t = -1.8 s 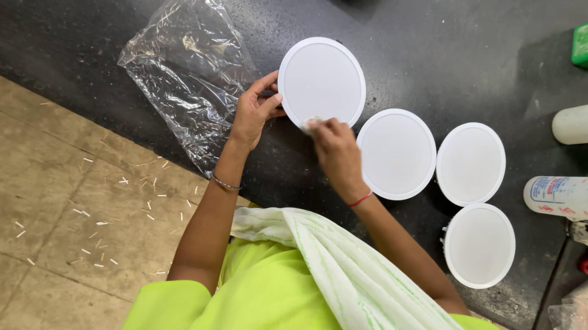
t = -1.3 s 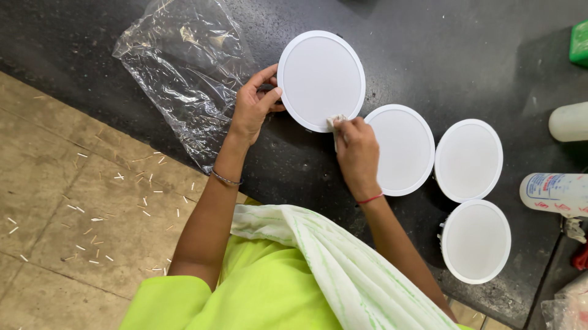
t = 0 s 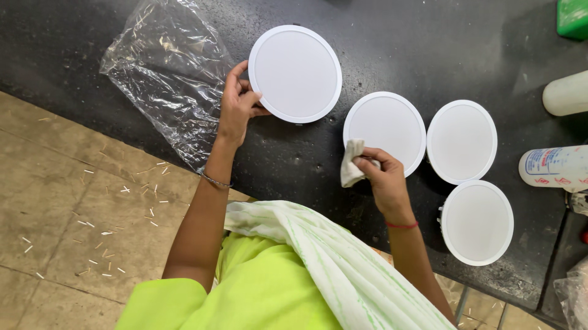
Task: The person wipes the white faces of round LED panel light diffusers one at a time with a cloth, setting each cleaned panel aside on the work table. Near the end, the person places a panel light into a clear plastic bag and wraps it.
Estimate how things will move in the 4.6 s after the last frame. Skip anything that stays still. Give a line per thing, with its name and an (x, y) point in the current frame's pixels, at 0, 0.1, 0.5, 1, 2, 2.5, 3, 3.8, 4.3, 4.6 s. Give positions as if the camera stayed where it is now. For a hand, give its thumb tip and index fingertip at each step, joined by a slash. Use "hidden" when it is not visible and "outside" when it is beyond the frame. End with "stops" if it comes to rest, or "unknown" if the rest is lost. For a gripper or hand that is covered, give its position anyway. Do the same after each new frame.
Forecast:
small white cloth: (352, 163) (357, 163) (339, 146) (322, 110) (310, 115) (312, 115) (286, 20) (273, 86) (354, 163) (384, 177)
round white LED panel: (295, 74) (295, 74) (278, 65) (266, 55) (268, 49) (270, 50) (267, 51) (279, 54) (372, 49) (418, 56)
left hand: (257, 91)/(249, 63) (252, 83)/(249, 63) (233, 79)/(230, 61) (229, 64)/(228, 49) (246, 69)/(246, 50) (242, 68)/(243, 48) (243, 68)/(243, 48) (241, 65)/(243, 45) (323, 50)/(325, 31) (370, 58)/(373, 38)
right hand: (357, 161)/(354, 151) (362, 161)/(360, 151) (345, 143)/(342, 133) (327, 107)/(328, 96) (321, 104)/(319, 99) (317, 114)/(314, 105) (294, 31)/(290, 23) (288, 100)/(278, 88) (356, 161)/(357, 150) (385, 174)/(387, 165)

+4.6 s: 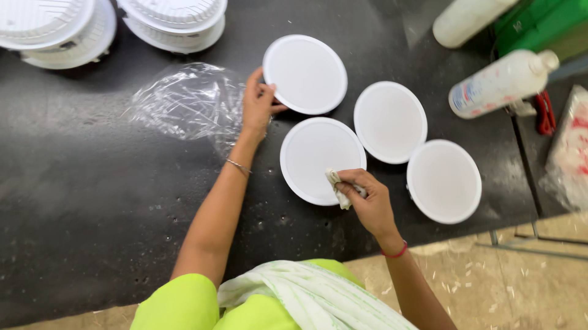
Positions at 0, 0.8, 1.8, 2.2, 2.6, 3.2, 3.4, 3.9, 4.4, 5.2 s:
small white cloth: (340, 188) outside (357, 10) (278, 154) (256, 160) (226, 148) (236, 176) (236, 178) (237, 172) (240, 185)
round white LED panel: hidden outside outside (211, 146) (190, 167) (189, 170) stops
left hand: (273, 88)/(266, 69) (174, 155)/(172, 146) (176, 141)/(177, 136) (116, 153)/(155, 140) (128, 154)/(150, 140) (151, 156)/(155, 146) (152, 157)/(155, 146) (145, 157)/(152, 146) stops
right hand: (339, 185)/(337, 176) outside outside (270, 138)/(269, 136) (255, 153)/(253, 148) (241, 158)/(227, 151) (250, 176)/(234, 171) (249, 176)/(233, 170) (248, 170)/(234, 167) (253, 180)/(238, 176)

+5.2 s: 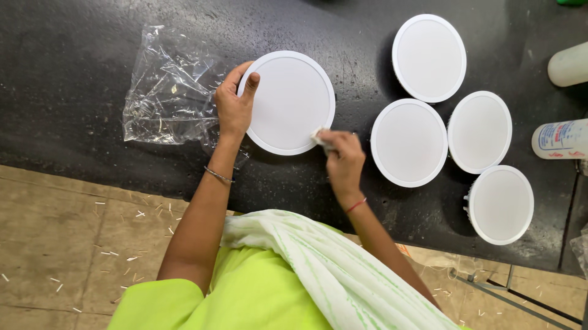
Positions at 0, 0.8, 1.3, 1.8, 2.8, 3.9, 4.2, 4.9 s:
small white cloth: (321, 138) (327, 90) (330, 106) (331, 96) (318, 70) (258, 144) (328, 89) (279, 61)
left hand: (259, 74)/(256, 65) (261, 76)/(256, 65) (261, 75)/(255, 65) (260, 74)/(256, 64) (243, 69)/(263, 59) (213, 62)/(263, 57) (241, 67)/(264, 61) (238, 68)/(263, 61)
right hand: (332, 138)/(323, 129) (339, 99)/(326, 90) (340, 109)/(329, 100) (341, 102)/(330, 95) (321, 76)/(317, 62) (281, 154)/(258, 142) (329, 104)/(317, 91) (294, 78)/(277, 58)

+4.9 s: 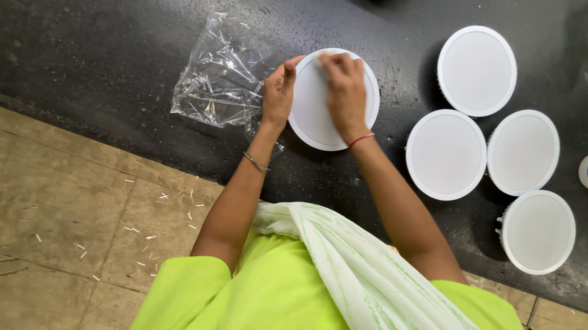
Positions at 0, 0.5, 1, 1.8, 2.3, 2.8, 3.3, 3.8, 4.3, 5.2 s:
small white cloth: (323, 60) (285, 126) (376, 111) (370, 107) (373, 93) (372, 91) (374, 108) (375, 107) (368, 130) (371, 79)
left hand: (285, 63)/(307, 59) (272, 56)/(306, 57) (315, 75)/(306, 61) (312, 71)/(306, 59) stops
right hand: (335, 79)/(322, 58) (306, 139)/(288, 127) (377, 124)/(372, 110) (376, 115)/(369, 104) (378, 106)/(372, 96) (380, 106)/(372, 94) (380, 109)/(374, 97) (383, 112)/(376, 101) (373, 143)/(364, 131) (382, 91)/(373, 80)

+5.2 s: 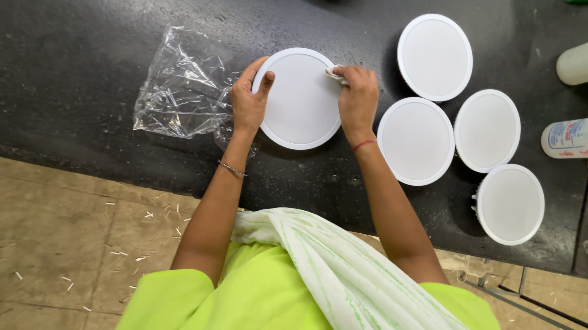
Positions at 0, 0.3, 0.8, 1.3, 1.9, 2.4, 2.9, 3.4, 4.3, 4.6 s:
small white cloth: (335, 75) (335, 128) (269, 55) (316, 149) (311, 56) (318, 137) (353, 160) (395, 48) (475, 37) outside
round white LED panel: (435, 57) (435, 57) (435, 57) (435, 57) (435, 57) (435, 57) (435, 57) (435, 54) (511, 37) (514, 37)
round white LED panel: (298, 99) (299, 98) (301, 98) (300, 98) (301, 97) (304, 98) (343, 86) (342, 82) (405, 53) (406, 50)
left hand: (274, 74)/(270, 60) (272, 73)/(270, 60) (271, 71)/(266, 58) (268, 72)/(268, 61) (255, 69)/(272, 60) (250, 68)/(269, 59) (291, 57)/(297, 50) (289, 67)/(284, 56) (346, 62)/(340, 43) (286, 58)/(282, 47)
right hand: (348, 86)/(337, 76) (341, 130)/(335, 120) (290, 67)/(279, 52) (326, 156)/(318, 144) (322, 69)/(310, 54) (326, 148)/(314, 137) (358, 167)/(356, 153) (397, 68)/(389, 67) (465, 53)/(460, 42) outside

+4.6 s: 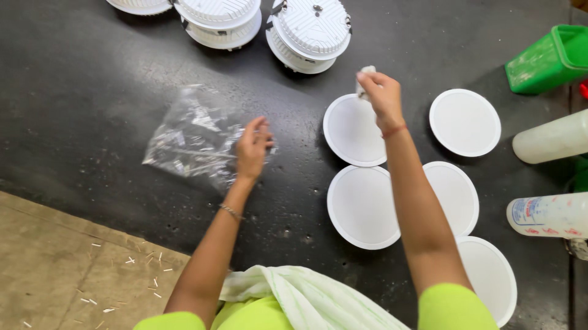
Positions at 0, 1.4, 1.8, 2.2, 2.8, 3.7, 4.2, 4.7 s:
small white cloth: (365, 81) (325, 152) (313, 182) (370, 134) (258, 224) outside hidden hidden
round white LED panel: (312, 26) (275, 114) (266, 152) (326, 141) (271, 194) (292, 193) stops
round white LED panel: hidden (243, 121) (222, 138) (244, 151) (205, 141) (178, 131) (184, 130) (189, 128)
white bottle with printed label: (549, 215) (549, 215) (549, 215) (549, 215) (549, 215) (549, 215) (542, 197) (530, 184)
left hand: (263, 127)/(262, 118) (206, 121)/(230, 120) (191, 124)/(222, 122) (193, 117)/(226, 128) (146, 110)/(179, 113) (135, 132)/(165, 123) unknown
right hand: (360, 75)/(359, 79) (323, 135)/(319, 135) (314, 167)/(309, 166) (361, 139)/(362, 138) (261, 244)/(261, 234) outside outside outside

